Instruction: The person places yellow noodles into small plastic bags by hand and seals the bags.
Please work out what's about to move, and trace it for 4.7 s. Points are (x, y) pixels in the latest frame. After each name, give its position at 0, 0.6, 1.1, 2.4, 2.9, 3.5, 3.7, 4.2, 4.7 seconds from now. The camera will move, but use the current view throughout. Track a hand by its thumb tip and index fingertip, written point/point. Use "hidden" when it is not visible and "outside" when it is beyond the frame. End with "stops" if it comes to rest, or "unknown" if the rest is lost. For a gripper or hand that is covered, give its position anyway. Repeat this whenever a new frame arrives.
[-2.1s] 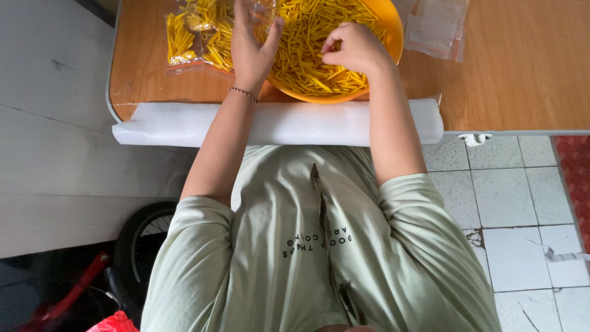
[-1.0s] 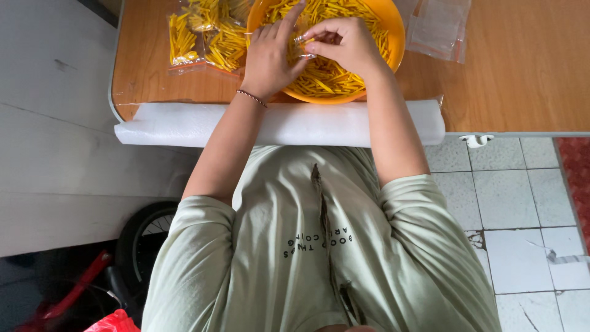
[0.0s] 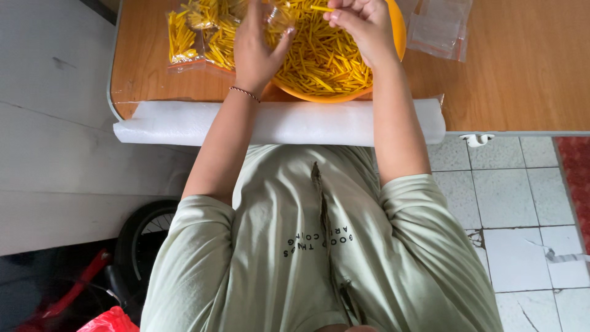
small clear zip bag: (277, 18) (294, 41) (228, 4) (275, 27) (281, 31) (284, 37) (289, 36) (288, 37) (293, 41)
pinch of yellow noodles: (323, 9) (300, 31) hidden hidden hidden hidden hidden hidden hidden
pinch of yellow noodles: hidden hidden hidden hidden (314, 27) (304, 29) (302, 34) (312, 13) (300, 26)
left hand: (291, 28)/(269, 5) (303, 51)/(292, 1) (238, 2)/outside (291, 33)/outside (294, 41)/outside (294, 46)/outside (298, 50)/outside (293, 49)/outside (301, 54)/(289, 3)
right hand: (333, 13)/(331, 7) (308, 32)/(304, 14) (329, 54)/(312, 55) (329, 37)/(327, 38) (321, 31)/(321, 26) (310, 30)/(310, 21) (305, 35)/(304, 27) (322, 10)/(319, 4) (306, 25)/(303, 23)

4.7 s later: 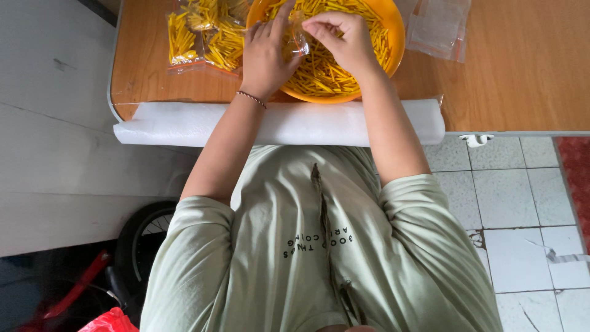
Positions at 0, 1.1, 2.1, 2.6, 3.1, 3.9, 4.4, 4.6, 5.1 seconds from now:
small clear zip bag: (293, 42) (243, 11) (268, 22) (269, 26) (280, 36) (286, 39) stops
pinch of yellow noodles: hidden hidden hidden hidden (313, 23) (299, 36) hidden hidden hidden
left hand: (301, 55)/(289, 4) (255, 10)/outside (286, 25)/outside (287, 28)/outside (296, 39)/outside (297, 45)/(278, 4) (294, 45)/(278, 4) stops
right hand: (306, 27)/(303, 24) (352, 29)/(347, 28) (335, 40)/(338, 38) (334, 38)/(332, 42) (328, 16)/(327, 18) (310, 26)/(309, 25) (333, 41)/(338, 41) (347, 56)/(343, 55) (339, 42)/(342, 42)

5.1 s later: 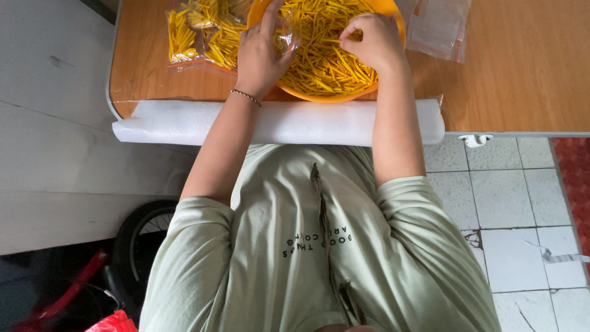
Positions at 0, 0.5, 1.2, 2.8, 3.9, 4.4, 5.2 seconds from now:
small clear zip bag: (287, 37) (287, 37) (287, 37) (249, 17) hidden (261, 119) (231, 128)
pinch of yellow noodles: hidden (313, 26) (318, 15) hidden hidden hidden hidden
left hand: (293, 45)/(279, 4) (297, 44)/(282, 2) (294, 46)/(282, 3) outside unknown
right hand: (340, 42)/(343, 42) (326, 27)/(326, 24) (327, 17)/(323, 14) outside unknown

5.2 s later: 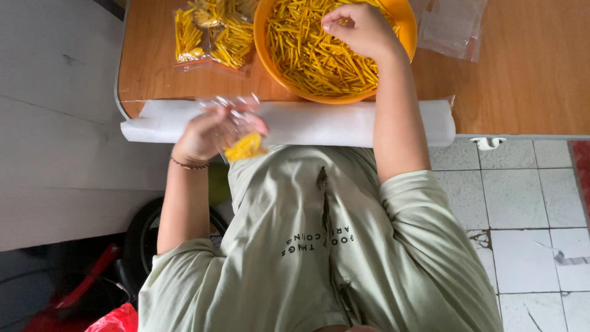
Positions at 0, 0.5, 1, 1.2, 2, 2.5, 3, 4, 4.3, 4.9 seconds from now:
small clear zip bag: (236, 129) (91, 69) (262, 15) (267, 22) (283, 47) (293, 55) (296, 53) (293, 49) stops
left hand: (220, 109)/(250, 116) (53, 55)/(43, 17) (282, 24)/outside (290, 31)/outside (306, 55)/outside (307, 63)/(292, 3) (314, 76)/(297, 13) (312, 68)/(291, 27) stops
right hand: (325, 26)/(322, 24) (328, 27)/(325, 25) (327, 71)/(327, 61) (326, 79)/(324, 65) (318, 21)/(320, 21) (296, 50)/(293, 42) (297, 70)/(293, 33) (328, 45)/(333, 32) (330, 48)/(331, 37) (330, 37)/(331, 34)

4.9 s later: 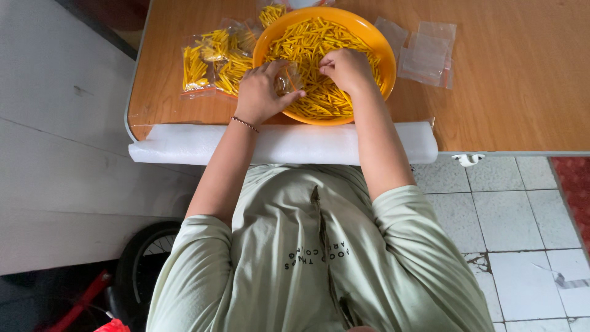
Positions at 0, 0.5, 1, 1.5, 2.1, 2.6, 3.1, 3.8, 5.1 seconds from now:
pinch of yellow noodles: hidden (315, 44) (309, 46) (310, 45) (295, 68) (297, 51) (295, 59) hidden hidden
left hand: (305, 94)/(287, 62) (304, 91)/(285, 57) (304, 90)/(284, 54) (300, 84)/(271, 41) (300, 86)/(273, 40) (300, 83)/(274, 40) (300, 80)/(268, 36) (311, 98)/(285, 46) (306, 93)/(286, 59)
right hand: (320, 70)/(321, 68) (319, 47)/(315, 38) (315, 49)/(314, 34) (313, 47)/(313, 31) (297, 73)/(291, 53) (301, 57)/(299, 40) (300, 57)/(300, 32) (292, 90)/(290, 30) (313, 78)/(312, 63)

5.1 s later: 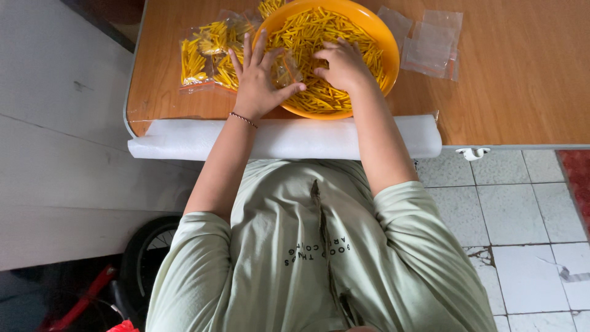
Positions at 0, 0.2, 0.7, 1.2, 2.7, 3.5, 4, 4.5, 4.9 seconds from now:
small clear zip bag: (285, 70) (285, 69) (284, 68) (286, 70) (282, 70) (288, 61) (291, 40) (283, 35) (280, 33)
pinch of yellow noodles: hidden hidden hidden (300, 51) (288, 65) hidden hidden hidden hidden
left hand: (306, 87)/(286, 51) (306, 87)/(284, 48) (306, 89)/(284, 49) (307, 93)/(284, 50) (308, 89)/(288, 54) (299, 83)/(282, 40) (279, 62)/(273, 52) (276, 53)/(263, 39) (281, 63)/(275, 43)
right hand: (314, 71)/(313, 55) (307, 79)/(305, 60) (305, 80)/(309, 75) (305, 59)/(305, 53) (290, 75)/(287, 63) (298, 74)/(295, 40) (315, 35)/(313, 17) (316, 30)/(306, 26) (299, 57)/(289, 59)

